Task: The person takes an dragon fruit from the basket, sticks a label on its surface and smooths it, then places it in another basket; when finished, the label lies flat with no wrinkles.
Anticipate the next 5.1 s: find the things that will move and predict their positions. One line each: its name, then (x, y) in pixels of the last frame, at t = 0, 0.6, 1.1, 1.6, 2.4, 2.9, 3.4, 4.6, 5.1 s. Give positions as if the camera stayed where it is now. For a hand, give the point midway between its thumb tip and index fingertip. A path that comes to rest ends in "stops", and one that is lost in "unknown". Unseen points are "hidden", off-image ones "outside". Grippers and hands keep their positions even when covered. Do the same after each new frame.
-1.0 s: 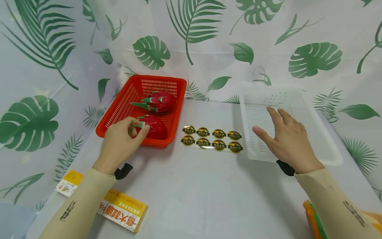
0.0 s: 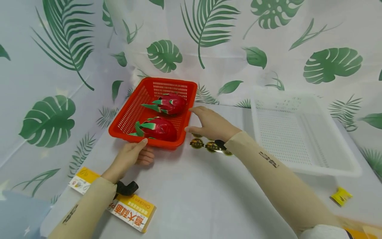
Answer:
red dragon fruit with green tips: (159, 129) (155, 127) (154, 127) (153, 126) (154, 125) (157, 123) (179, 127) (225, 180) (237, 192)
right hand: (194, 120) (169, 129) (168, 130) (164, 128) (166, 126) (170, 125) (190, 129) (236, 180) (249, 193)

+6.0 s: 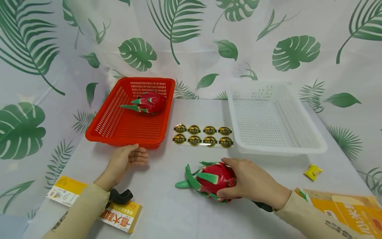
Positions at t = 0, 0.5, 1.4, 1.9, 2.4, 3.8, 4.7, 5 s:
left hand: (151, 148) (180, 148) (186, 128) (188, 130) (187, 129) stops
right hand: (225, 176) (223, 171) (214, 145) (205, 131) (201, 122) (195, 124) stops

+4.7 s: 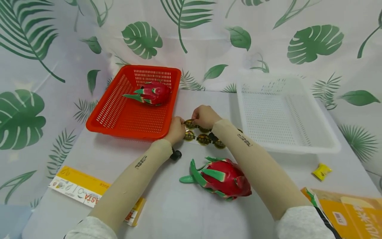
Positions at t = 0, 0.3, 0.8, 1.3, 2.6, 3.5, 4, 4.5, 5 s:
gold and black oval label: (190, 123) (190, 122) (195, 127) (204, 131) (235, 158) (237, 168) (237, 169) (238, 173) (236, 172)
left hand: (191, 125) (190, 124) (192, 123) (200, 126) (235, 158) (236, 169) (234, 169) (233, 170) (231, 165)
right hand: (200, 121) (201, 121) (206, 126) (214, 129) (249, 162) (251, 174) stops

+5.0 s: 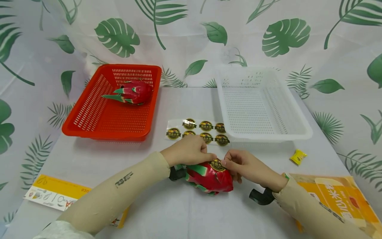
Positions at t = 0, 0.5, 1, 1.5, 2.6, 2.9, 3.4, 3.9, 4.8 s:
red dragon fruit with green tips: (209, 176) (209, 176) (209, 176) (208, 175) (213, 156) (213, 138) (228, 108) (253, 92) (265, 100)
gold and black oval label: (218, 165) (218, 165) (218, 166) (218, 167) (217, 146) (216, 126) (232, 94) (261, 82) (277, 93)
left hand: (213, 158) (214, 165) (219, 160) (217, 171) (217, 153) (217, 135) (233, 104) (259, 89) (273, 98)
right hand: (230, 166) (234, 169) (260, 143) (282, 138) (284, 138) (284, 139) (282, 140) stops

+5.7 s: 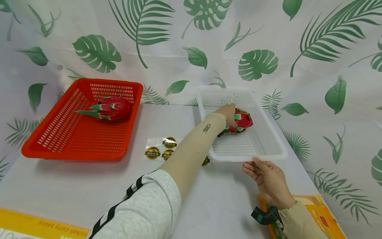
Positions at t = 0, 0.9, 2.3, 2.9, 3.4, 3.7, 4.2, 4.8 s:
left hand: (241, 118) (243, 108) (121, 161) (101, 156) stops
right hand: (258, 157) (257, 157) (206, 161) (166, 124) (137, 102) (129, 97) (125, 104) (122, 106)

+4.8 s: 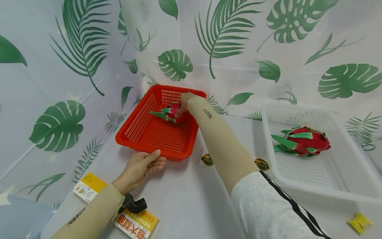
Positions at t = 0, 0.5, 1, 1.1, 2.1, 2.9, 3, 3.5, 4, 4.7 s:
red dragon fruit with green tips: (176, 113) (176, 113) (176, 113) (175, 114) (174, 109) (187, 111) (191, 113) (207, 131) (223, 159) (235, 193)
right hand: (185, 111) (184, 112) (184, 111) (184, 114) (182, 110) (197, 113) (200, 115) (218, 134) (234, 161) (248, 195)

